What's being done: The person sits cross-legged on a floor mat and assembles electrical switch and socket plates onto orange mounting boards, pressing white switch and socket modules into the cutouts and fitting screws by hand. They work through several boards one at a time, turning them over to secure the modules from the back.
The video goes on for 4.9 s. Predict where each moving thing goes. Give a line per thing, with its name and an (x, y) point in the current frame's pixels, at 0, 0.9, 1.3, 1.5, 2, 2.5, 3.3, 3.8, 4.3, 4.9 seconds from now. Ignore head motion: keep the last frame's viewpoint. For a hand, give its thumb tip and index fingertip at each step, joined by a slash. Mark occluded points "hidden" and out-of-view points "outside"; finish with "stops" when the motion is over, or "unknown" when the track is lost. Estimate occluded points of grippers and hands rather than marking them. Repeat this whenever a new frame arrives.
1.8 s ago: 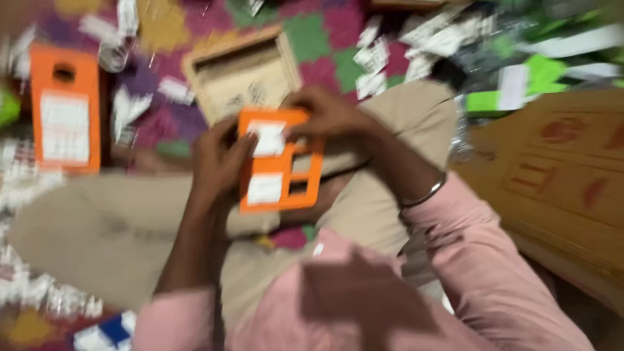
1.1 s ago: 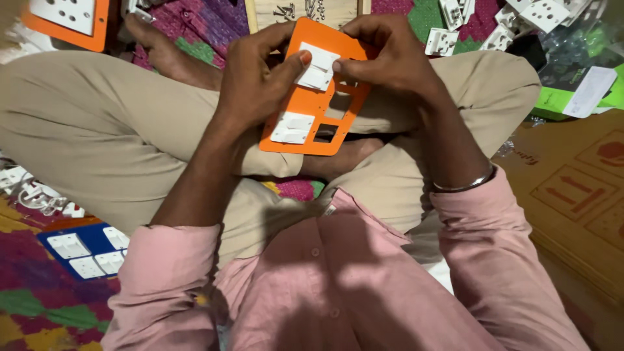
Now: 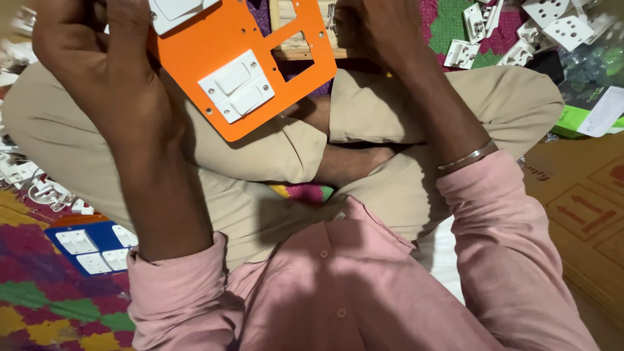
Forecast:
orange mounting board with two white switch pairs: (244, 44) (320, 73) (346, 88) (353, 99) (355, 105) (353, 110) (350, 95) (351, 77) (345, 53) (345, 8)
left hand: outside/(131, 30) (272, 51)/(266, 14) (315, 80)/(320, 52) (325, 84)/(327, 47) (322, 97)/(328, 64) (331, 95)/(330, 61) (316, 56)/(307, 37) (317, 65)/(314, 23) (299, 68)/(295, 28) (286, 61)/(271, 13)
right hand: (342, 15)/(345, 12) (448, 28)/(453, 16) (369, 94)/(370, 75) (342, 86)/(347, 47) (341, 91)/(334, 60) (343, 86)/(339, 41) (385, 108)/(384, 94) (367, 125)/(374, 105) (376, 117)/(359, 101) (361, 90)/(359, 79)

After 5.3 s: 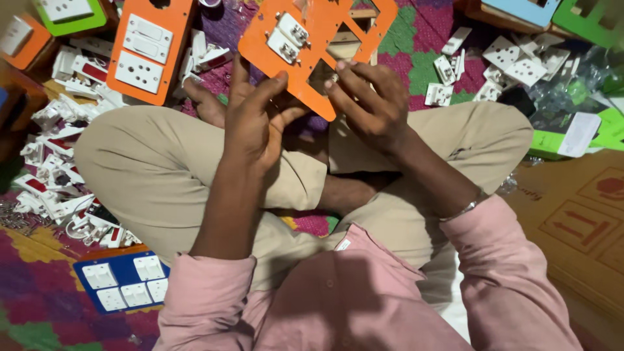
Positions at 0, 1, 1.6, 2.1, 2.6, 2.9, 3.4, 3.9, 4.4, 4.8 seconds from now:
orange mounting board with two white switch pairs: (317, 37) (237, 36) (317, 37) (317, 53) (312, 58) (313, 60) (313, 60) (324, 39) stops
left hand: (278, 75)/(258, 36) (224, 71)/(182, 33) (290, 93)/(261, 57) (300, 94)/(270, 53) (296, 96)/(269, 56) (297, 96)/(270, 57) (294, 94)/(270, 59) (292, 97)/(268, 62) stops
right hand: (337, 91)/(331, 80) (337, 65)/(338, 61) (319, 88)/(325, 86) (314, 84)/(316, 73) (311, 81)/(314, 71) (308, 81)/(315, 72) (304, 85)/(313, 75) (299, 101)/(312, 79) (301, 109)/(317, 87) (298, 115)/(318, 87)

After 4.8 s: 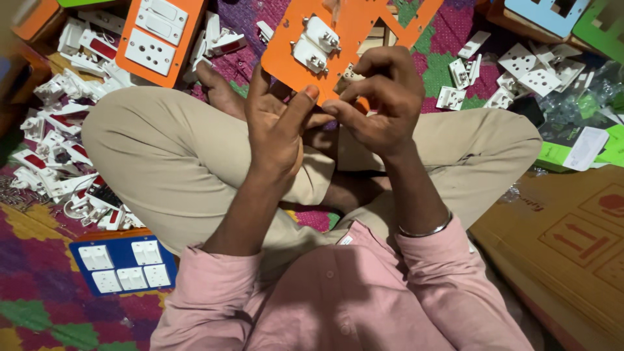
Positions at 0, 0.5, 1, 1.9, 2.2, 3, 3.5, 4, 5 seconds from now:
orange mounting board with two white switch pairs: (349, 34) (345, 37) (341, 39) (241, 46) (286, 48) (334, 158) stops
left hand: (310, 90)/(289, 53) (312, 92)/(289, 51) (315, 86)/(291, 52) (231, 66)/(186, 33) (263, 77)/(230, 42) (331, 114)/(350, 117) (328, 121)/(333, 133) (329, 118)/(323, 132) (332, 122)/(331, 132)
right hand: (318, 107)/(340, 80) (315, 110)/(339, 75) (308, 115)/(333, 59) (357, 66)/(358, 61) (357, 61)/(361, 55) (368, 119)/(371, 115) (368, 126)/(370, 121) (361, 123)/(364, 115) (365, 124)/(364, 121)

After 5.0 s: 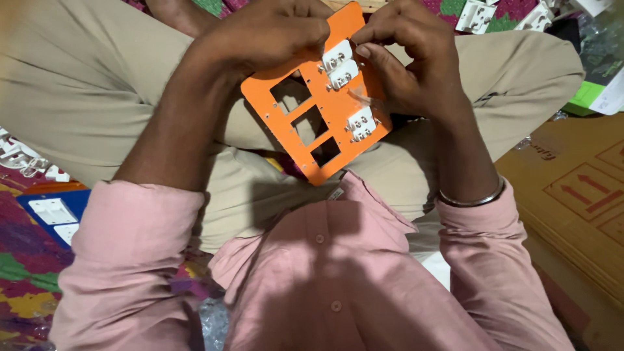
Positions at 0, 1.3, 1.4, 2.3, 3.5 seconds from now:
orange mounting board with two white switch pairs: (318, 98) (321, 94) (321, 94) (319, 97) (334, 100)
left hand: (321, 44)/(319, 58) (327, 34)/(320, 60) (328, 36)/(315, 61) (329, 37)/(315, 62) (330, 48)/(351, 52)
right hand: (366, 48)/(364, 42) (364, 49)/(363, 38) (366, 46)/(363, 37) (359, 51)/(366, 42) (359, 93)/(374, 38)

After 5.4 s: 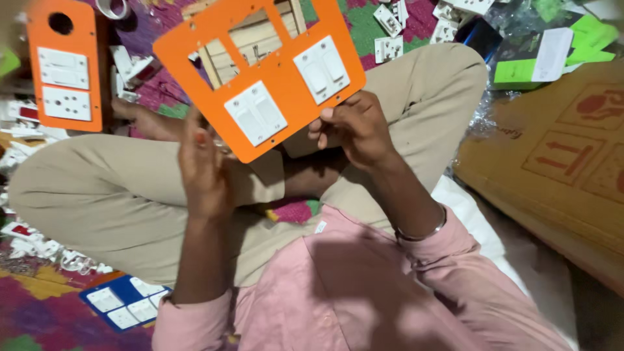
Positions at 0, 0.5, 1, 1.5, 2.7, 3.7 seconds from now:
orange mounting board with two white switch pairs: (261, 63) (145, 43) (173, 51) (249, 91) (290, 129) (306, 130)
white five-pin socket module: hidden hidden hidden (398, 92) (274, 122) (267, 119)
left hand: (204, 134)/(202, 97) (132, 105)/(81, 72) (131, 117)/(126, 77) (175, 140)/(191, 95) (233, 164)/(254, 121) (260, 166)/(257, 108)
right hand: (329, 108)/(319, 109) (429, 15)/(424, 14) unknown

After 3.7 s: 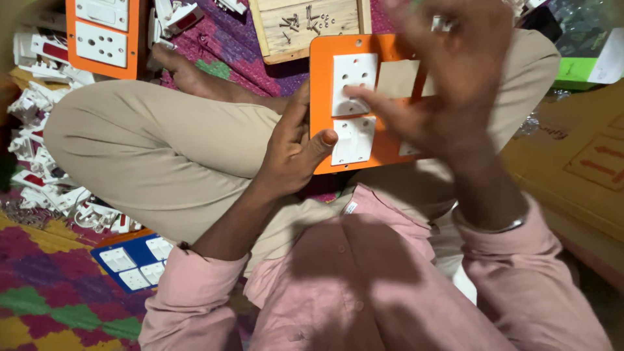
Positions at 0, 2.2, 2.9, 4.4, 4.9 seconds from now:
orange mounting board with two white switch pairs: (382, 102) (243, 45) (329, 84) (317, 77) (262, 59)
white five-pin socket module: (354, 84) (171, 28) (296, 67) (291, 62) (200, 47)
left hand: (331, 136)/(326, 72) (153, 40)/(141, 31) (288, 69)/(282, 49) (282, 60)/(272, 53) (166, 33)/(161, 49)
right hand: (352, 88)/(381, 14) outside outside unknown

